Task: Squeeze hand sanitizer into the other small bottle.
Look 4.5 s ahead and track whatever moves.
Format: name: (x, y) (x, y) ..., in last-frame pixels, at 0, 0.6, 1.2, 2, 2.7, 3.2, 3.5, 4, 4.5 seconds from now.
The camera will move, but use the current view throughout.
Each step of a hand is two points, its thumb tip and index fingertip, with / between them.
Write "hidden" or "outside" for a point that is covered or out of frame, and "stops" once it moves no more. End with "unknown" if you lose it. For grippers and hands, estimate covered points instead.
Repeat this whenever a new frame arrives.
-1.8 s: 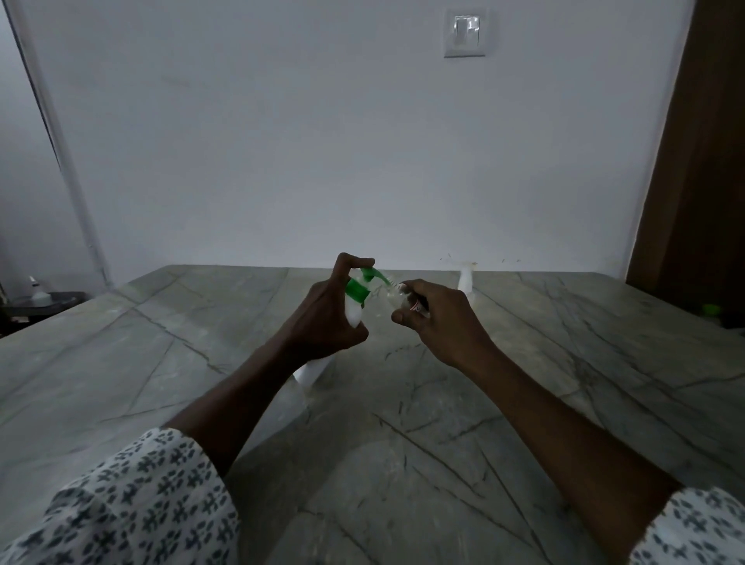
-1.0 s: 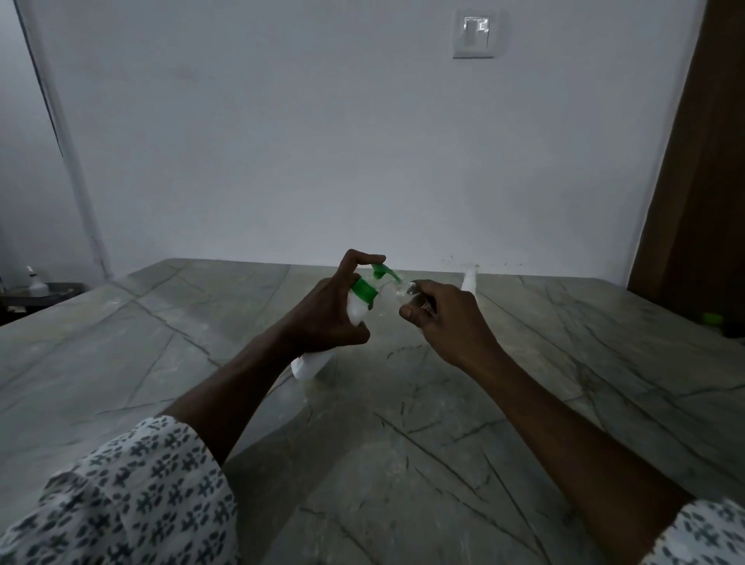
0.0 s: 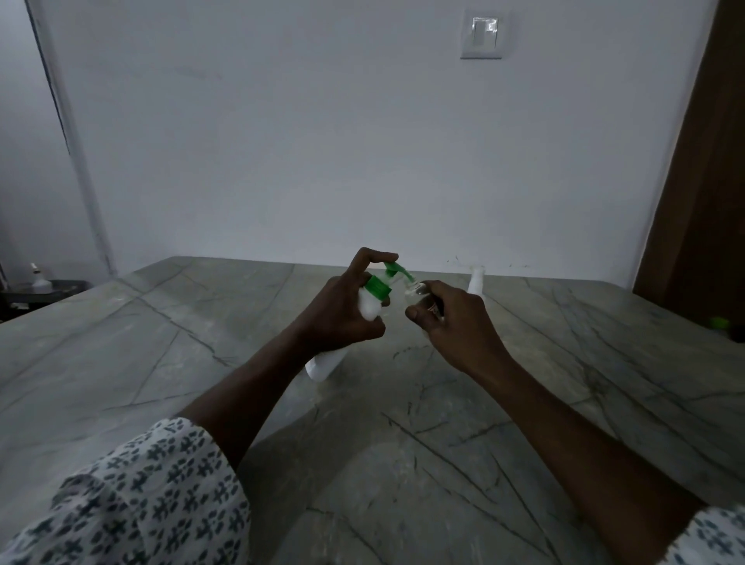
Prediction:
white sanitizer bottle with green pump: (349, 326) (351, 327) (353, 326) (324, 320) (340, 320) (348, 323) (344, 325) (335, 333) (330, 337)
small clear plastic bottle: (424, 302) (425, 301) (422, 302) (362, 263) (396, 269) (406, 283) (413, 280) (410, 300) (410, 318)
left hand: (383, 322)/(393, 257) (386, 321)/(396, 255) (389, 318)/(389, 260) (300, 233)/(327, 243) (358, 232)/(368, 290) (379, 242)/(386, 291) (373, 233)/(380, 295) (379, 258)/(381, 293) (385, 263)/(386, 304)
right hand: (408, 305)/(416, 285) (408, 303)/(417, 284) (406, 305)/(414, 283) (347, 269)/(358, 253) (379, 278)/(386, 263) (393, 293)/(401, 278) (401, 290)/(406, 273) (399, 307)/(404, 285) (393, 318)/(397, 303)

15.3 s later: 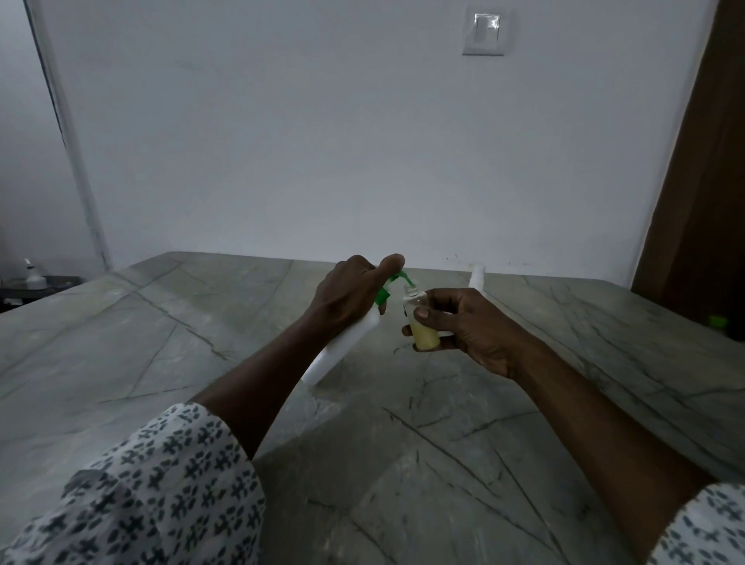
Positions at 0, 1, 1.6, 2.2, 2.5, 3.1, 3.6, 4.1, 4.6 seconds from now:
left hand: (401, 256)/(381, 302) (400, 259)/(403, 298) (394, 258)/(376, 302) (399, 255)/(372, 297) (399, 256)/(372, 298) (397, 253)/(375, 300) (398, 253)/(380, 300) (386, 263)/(364, 290) (387, 260)/(369, 296)
right hand: (418, 313)/(407, 303) (419, 317)/(408, 310) (416, 338)/(405, 305) (417, 335)/(408, 307) (415, 334)/(407, 317) (417, 327)/(406, 309) (418, 330)/(411, 311) stops

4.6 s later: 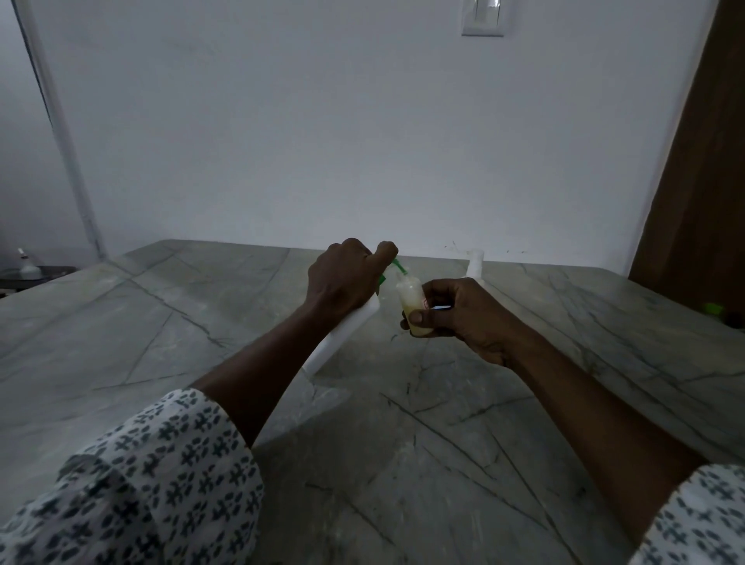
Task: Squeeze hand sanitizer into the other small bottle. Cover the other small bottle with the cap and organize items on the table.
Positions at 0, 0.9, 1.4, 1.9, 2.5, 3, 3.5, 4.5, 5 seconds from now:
white sanitizer bottle with green pump: (347, 322) (346, 322) (345, 322) (346, 322) (346, 321) (347, 320) (323, 296) (318, 291) (318, 291)
small clear plastic bottle: (416, 306) (412, 310) (413, 307) (411, 304) (421, 296) (417, 298) (405, 303) (409, 302) (394, 317)
left hand: (385, 246)/(366, 282) (383, 247)/(364, 282) (381, 247)/(358, 278) (390, 234)/(368, 288) (389, 236)/(369, 285) (390, 228)/(371, 284) (316, 212)/(339, 257) (396, 260)/(396, 282) (409, 315)/(392, 313)
right hand: (412, 319)/(409, 300) (406, 321)/(402, 302) (409, 320)/(404, 300) (407, 314)/(404, 296) (411, 310)/(416, 284) (405, 311)/(410, 288) (396, 315)/(400, 298) (405, 317)/(405, 302) (395, 343)/(410, 287)

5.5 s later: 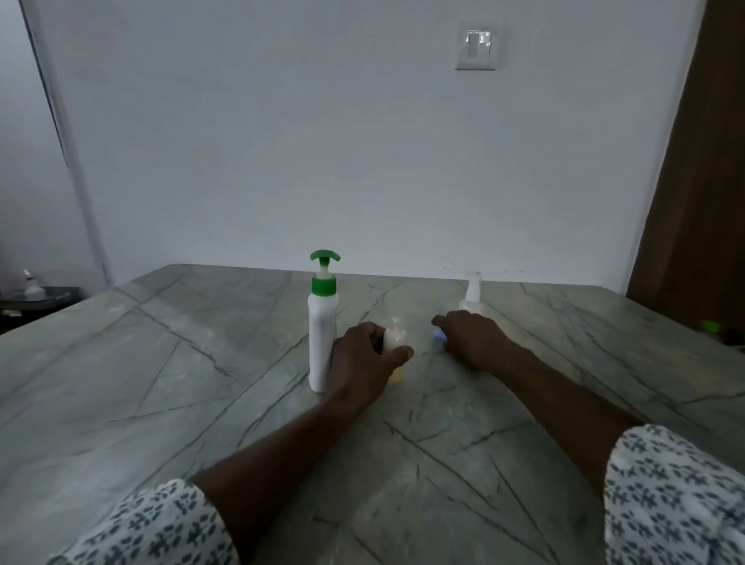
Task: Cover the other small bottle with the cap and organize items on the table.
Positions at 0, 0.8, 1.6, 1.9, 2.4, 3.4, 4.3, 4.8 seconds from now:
blue spray cap with tube: (440, 334) (432, 251) (399, 308) (399, 312) stops
right hand: (445, 336)/(442, 327) (431, 256)/(427, 247) (401, 312)/(398, 296) (404, 317)/(397, 293) (390, 328)/(394, 303) (391, 324)/(409, 325) (388, 323)/(406, 323) (384, 321)/(409, 323)

